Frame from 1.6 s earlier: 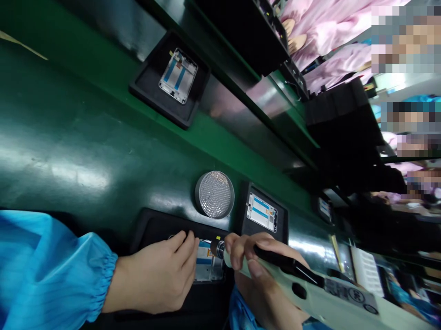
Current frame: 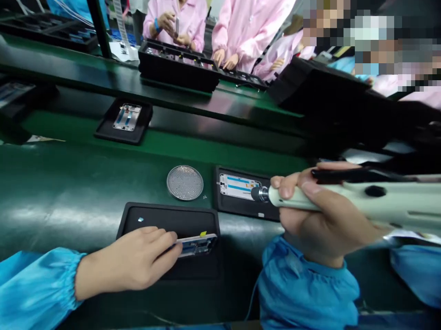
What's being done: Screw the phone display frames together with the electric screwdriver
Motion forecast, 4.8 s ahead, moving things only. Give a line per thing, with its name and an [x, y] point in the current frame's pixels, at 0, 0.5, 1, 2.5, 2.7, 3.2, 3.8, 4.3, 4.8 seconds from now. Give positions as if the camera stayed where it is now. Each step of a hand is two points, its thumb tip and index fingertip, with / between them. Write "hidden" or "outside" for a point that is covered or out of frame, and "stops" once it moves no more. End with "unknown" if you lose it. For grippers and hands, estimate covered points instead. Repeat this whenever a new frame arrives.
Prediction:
white electric screwdriver: [365, 202] [380, 207] [381, 206] [352, 195] [355, 195] [358, 194] [351, 192] [352, 191] [348, 191]
phone display frame with blue strips: [183, 246] [187, 258] [188, 260] stops
left hand: [168, 252]/[181, 246] [175, 264]/[186, 259] [176, 270]/[188, 262] [173, 274]/[189, 264] [172, 274]/[189, 264] [169, 270]/[187, 261] [167, 272]/[190, 262] [167, 270]/[192, 264] [170, 272]/[194, 264]
right hand: [302, 184]/[321, 169] [327, 186]/[346, 171] [324, 187]/[339, 171] [300, 182]/[312, 168] [298, 182]/[312, 167] [296, 182]/[314, 169] [294, 181]/[310, 168] [291, 181]/[308, 169] [291, 181]/[306, 169]

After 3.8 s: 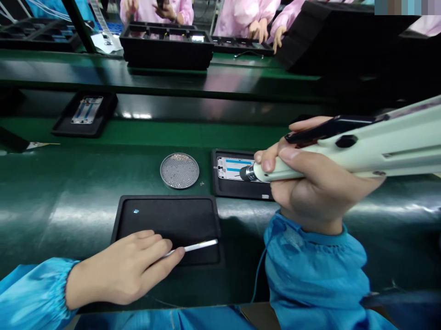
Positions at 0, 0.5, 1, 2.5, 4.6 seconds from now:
white electric screwdriver: [351, 154] [353, 154] [347, 153] [378, 149] [363, 130]
phone display frame with blue strips: [181, 248] [180, 252] [180, 249] [181, 257] [155, 73]
black tray: [167, 231] [167, 231] [167, 231] [167, 231] [160, 100]
left hand: [157, 260]/[182, 250] [158, 258]/[185, 251] [161, 260]/[187, 251] [159, 271]/[180, 258] [160, 107]/[158, 101]
right hand: [282, 151]/[298, 132] [280, 153]/[297, 134] [279, 152]/[294, 134] [280, 147]/[296, 134] [303, 120]/[317, 112]

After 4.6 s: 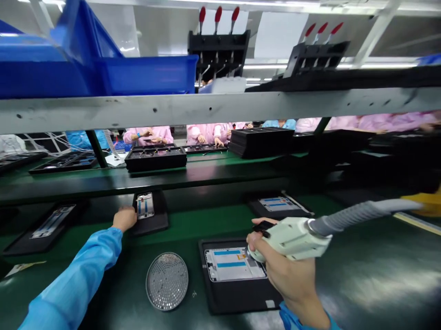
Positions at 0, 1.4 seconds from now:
white electric screwdriver: [289, 238] [273, 228]
left hand: [151, 211]/[150, 205] [247, 321]/[237, 292]
right hand: [249, 229]/[257, 220] [244, 231]/[247, 226]

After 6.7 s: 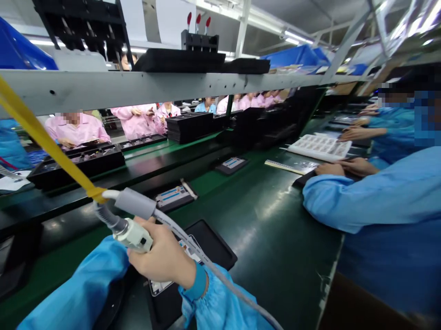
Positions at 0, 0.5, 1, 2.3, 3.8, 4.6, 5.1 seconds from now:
white electric screwdriver: hidden [173, 210] [148, 242] [79, 275] outside outside outside
phone display frame with blue strips: [171, 195] [159, 250] outside outside outside outside outside
black tray with tape strip: [172, 198] [154, 253] outside stops

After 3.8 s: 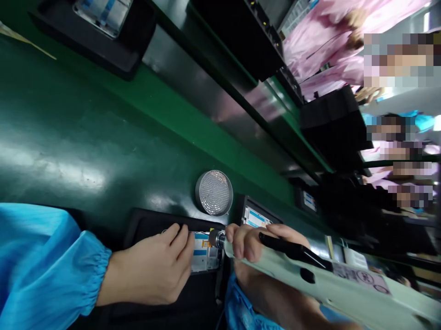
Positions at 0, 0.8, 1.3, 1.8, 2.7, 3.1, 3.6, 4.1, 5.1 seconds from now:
white electric screwdriver: [324, 284] [300, 274] [270, 263] [263, 260] outside outside outside outside outside
phone display frame with blue strips: [193, 251] [193, 253] [195, 254] [195, 253] [218, 305] [217, 301] [216, 296] stops
left hand: [187, 274]/[191, 254] [188, 274]/[194, 251] [189, 274]/[194, 254] [188, 275]/[194, 254] [199, 327]/[212, 306] [202, 323]/[212, 300] [198, 313]/[211, 298] [200, 312]/[216, 297] [204, 310]/[219, 297]
right hand: [291, 255]/[277, 230] [262, 254]/[261, 232] [259, 258]/[254, 238] [248, 257]/[246, 243] [431, 293]/outside outside outside outside outside

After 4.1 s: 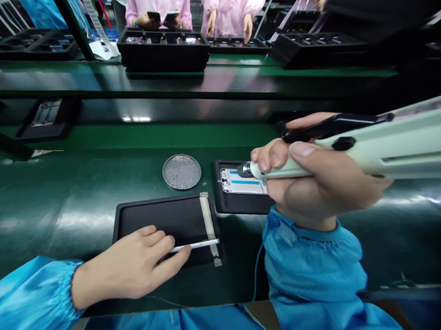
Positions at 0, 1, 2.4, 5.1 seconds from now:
white electric screwdriver: [351, 153] [368, 148] [417, 138] [310, 105]
phone display frame with blue strips: [183, 247] [182, 245] [169, 231] hidden
left hand: [166, 255]/[186, 247] [169, 254]/[189, 246] [162, 215]/[164, 217] unknown
right hand: [293, 147]/[297, 128] [292, 145]/[300, 130] [290, 139]/[305, 123] [284, 110]/[284, 107]

